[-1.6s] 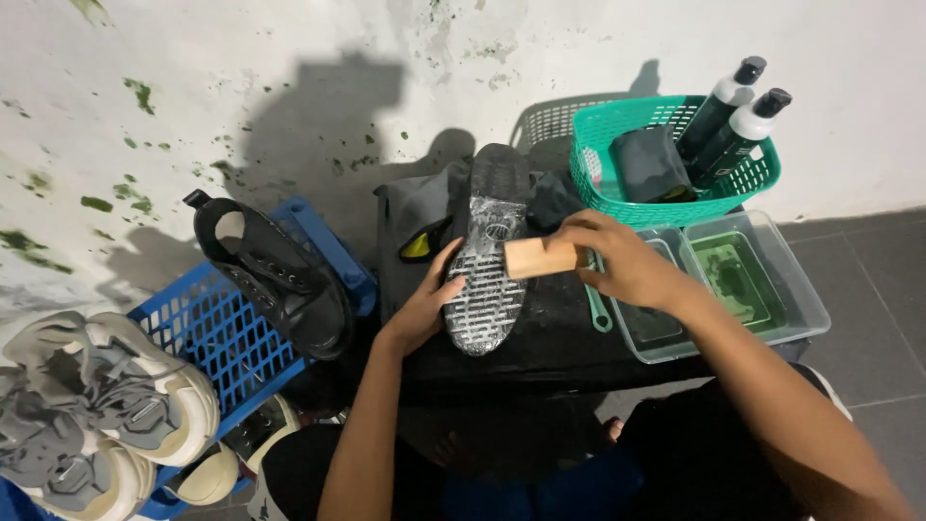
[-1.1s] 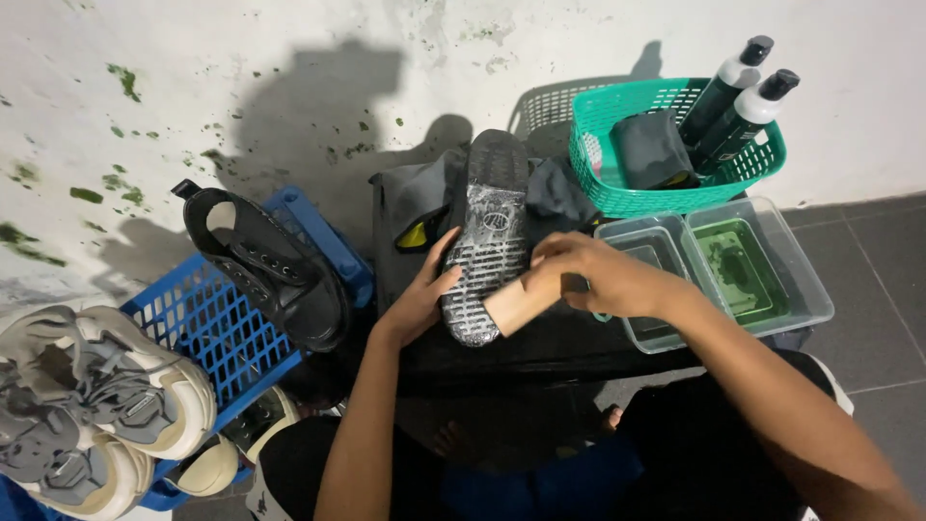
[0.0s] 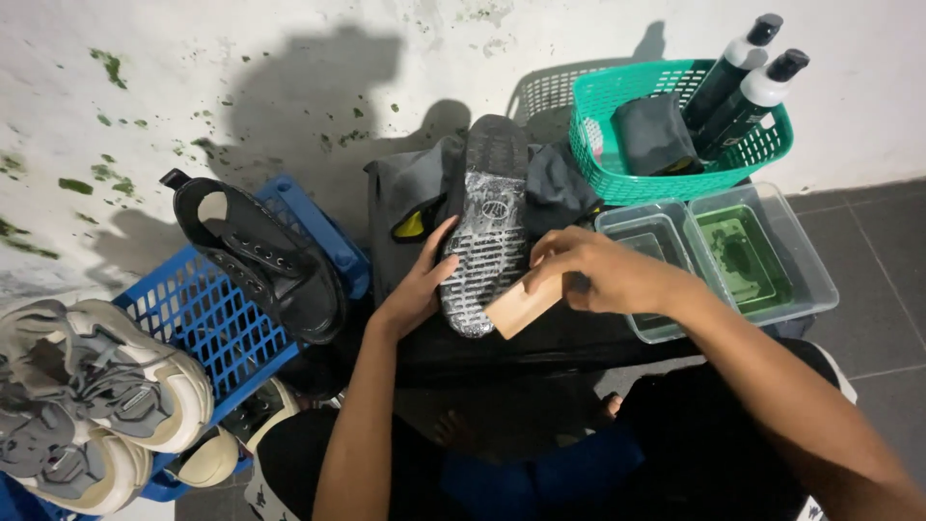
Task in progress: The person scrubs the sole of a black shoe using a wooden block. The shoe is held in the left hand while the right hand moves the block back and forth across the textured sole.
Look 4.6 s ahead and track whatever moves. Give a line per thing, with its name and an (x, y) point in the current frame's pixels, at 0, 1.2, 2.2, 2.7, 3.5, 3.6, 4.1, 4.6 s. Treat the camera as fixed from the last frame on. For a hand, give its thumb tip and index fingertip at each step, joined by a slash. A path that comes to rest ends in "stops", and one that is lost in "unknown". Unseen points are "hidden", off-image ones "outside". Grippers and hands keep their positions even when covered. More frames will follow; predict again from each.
wooden block brush: (524, 302) (475, 284) (500, 249) (489, 290) (529, 292) (530, 262) (507, 247) (497, 226)
left hand: (462, 257)/(460, 215) (431, 236)/(452, 215) (393, 226)/(457, 215) (413, 229)/(458, 214) (483, 313)/(466, 217) (481, 311)/(464, 220) (493, 295)/(461, 225) (496, 300)/(461, 227)
right hand: (572, 301)/(531, 292) (513, 301)/(481, 281) (535, 269)/(503, 238) (534, 289)/(489, 276) (569, 286)/(536, 273) (570, 261)/(541, 249) (536, 266)/(507, 236) (528, 256)/(505, 222)

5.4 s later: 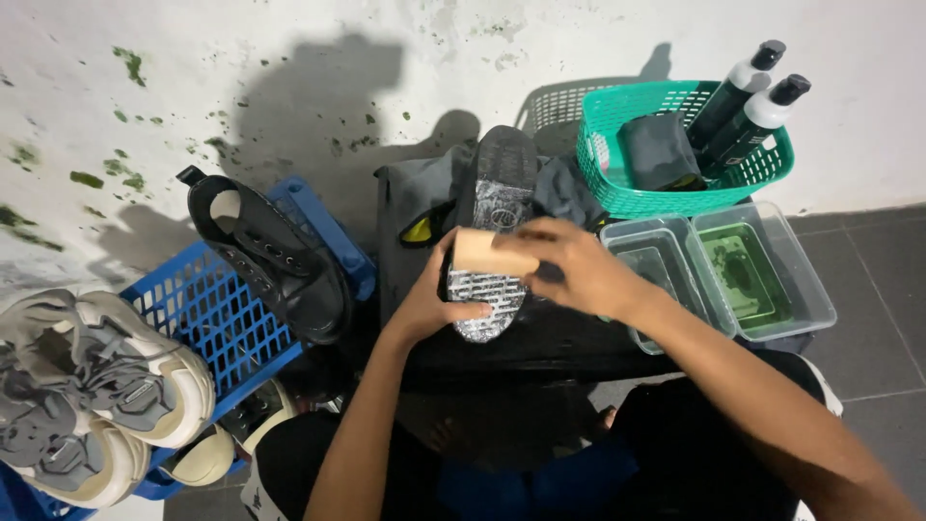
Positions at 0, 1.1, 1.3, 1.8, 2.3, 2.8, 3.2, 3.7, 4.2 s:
black shoe with soapy sole: (493, 229) (492, 237) (491, 236) (490, 239) (491, 237) (481, 245) stops
wooden block brush: (495, 253) (530, 287) (531, 255) (517, 239) (515, 214) (530, 204) (529, 211) (517, 209) (512, 211)
left hand: (493, 312)/(461, 231) (494, 317)/(464, 228) (492, 312)/(461, 228) (488, 312)/(458, 230) (483, 288)/(460, 230) (478, 267)/(448, 239) stops
right hand: (526, 281)/(505, 249) (562, 276)/(530, 273) (567, 255)/(536, 243) (542, 268)/(521, 232) (542, 249)/(520, 213) (558, 227)/(533, 197) (555, 249)/(537, 209) (552, 240)/(520, 212) (542, 243)/(515, 213)

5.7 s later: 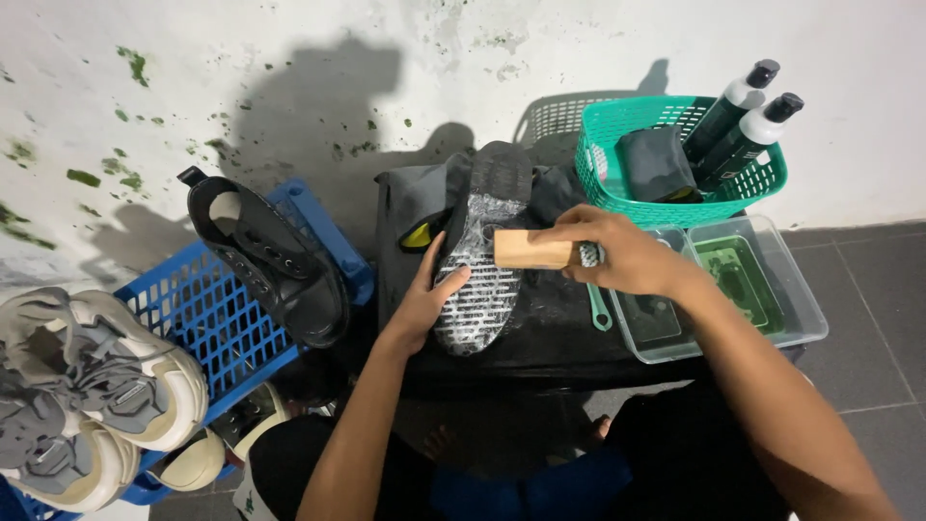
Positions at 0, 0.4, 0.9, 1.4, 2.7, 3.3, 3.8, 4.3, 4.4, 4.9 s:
wooden block brush: (534, 249) (544, 276) (537, 272) (516, 297) (516, 307) (502, 328) (507, 312) (506, 289) (492, 324) (507, 324)
left hand: (479, 272)/(450, 232) (476, 269)/(451, 234) (475, 269)/(450, 233) (462, 257)/(448, 236) stops
right hand: (572, 270)/(534, 237) (580, 265)/(536, 258) (574, 261)/(540, 261) (558, 292)/(517, 283) (557, 301)/(513, 295) (544, 317)/(498, 318) (545, 308)/(509, 296) (548, 299)/(510, 285) (536, 320)/(496, 311) (543, 317)/(505, 313)

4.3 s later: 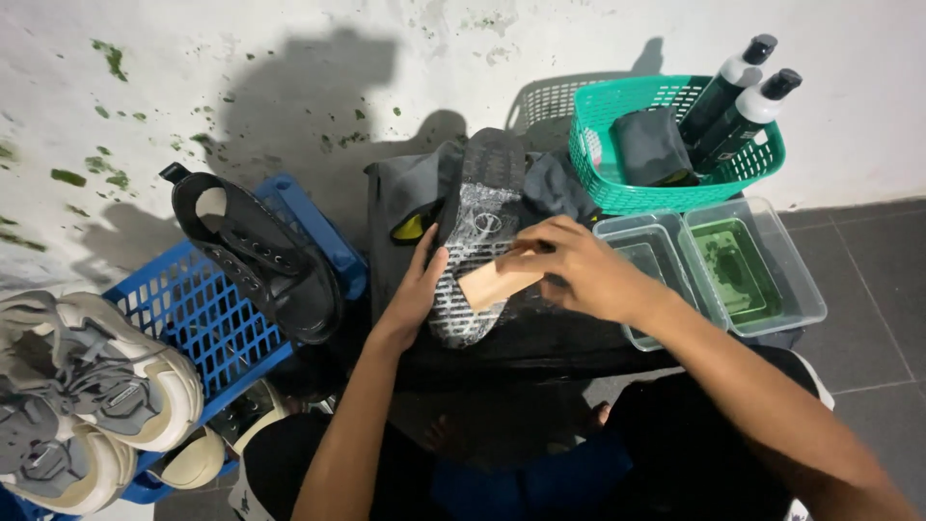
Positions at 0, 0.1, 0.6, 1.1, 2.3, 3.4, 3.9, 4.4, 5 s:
wooden block brush: (499, 279) (486, 315) (500, 314) (511, 269) (498, 269) (477, 284) (458, 303) (472, 332) (476, 290)
right hand: (542, 288)/(503, 275) (530, 309)/(490, 301) (537, 306)/(499, 303) (555, 271)/(519, 257) (541, 273)/(512, 260) (519, 294)/(494, 282) (498, 314)/(476, 309) (511, 326)/(485, 325) (518, 294)/(496, 292)

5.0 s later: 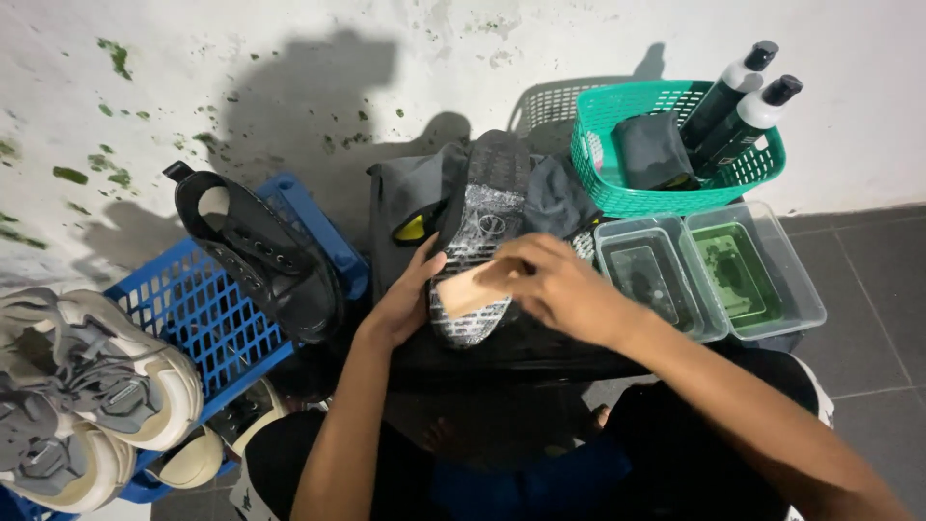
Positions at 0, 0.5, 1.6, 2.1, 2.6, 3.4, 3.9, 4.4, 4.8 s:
black shoe with soapy sole: (480, 242) (480, 240) (480, 234) (478, 231) (479, 235) (482, 242) (492, 260) (501, 256) (489, 250)
wooden block brush: (476, 288) (477, 325) (458, 321) (481, 321) (492, 264) (511, 216) (513, 235) (511, 216) (531, 221)
left hand: (444, 253)/(437, 235) (443, 253)/(433, 234) (439, 250)/(433, 230) (436, 249)/(430, 229) (437, 252)/(433, 233) (475, 261)/(442, 232) (486, 264)/(454, 248) (503, 271)/(461, 244) (478, 265)/(454, 248)
right hand: (518, 293)/(496, 290) (518, 316)/(495, 319) (502, 322)/(477, 316) (523, 311)/(488, 313) (536, 275)/(511, 258) (532, 248)/(525, 229) (547, 248)/(508, 221) (545, 243)/(508, 205) (569, 243)/(533, 215)

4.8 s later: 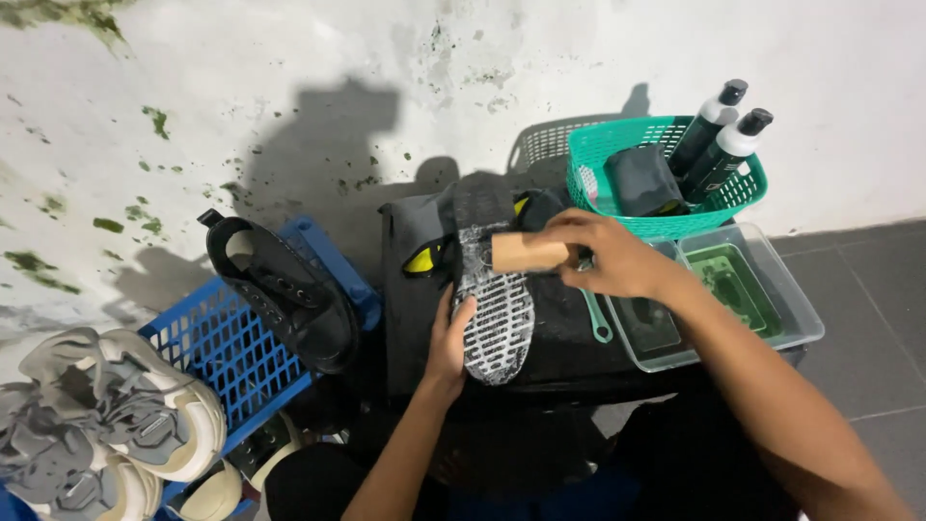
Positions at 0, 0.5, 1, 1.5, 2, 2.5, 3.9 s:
wooden block brush: (531, 252) (532, 275) (528, 303) (516, 325) (528, 255) (525, 303) (516, 282)
right hand: (567, 272)/(532, 247) (568, 283)/(530, 254) (569, 300)/(528, 291) (560, 330)/(518, 317) (567, 286)/(536, 255) (567, 308)/(526, 283) (555, 294)/(517, 267)

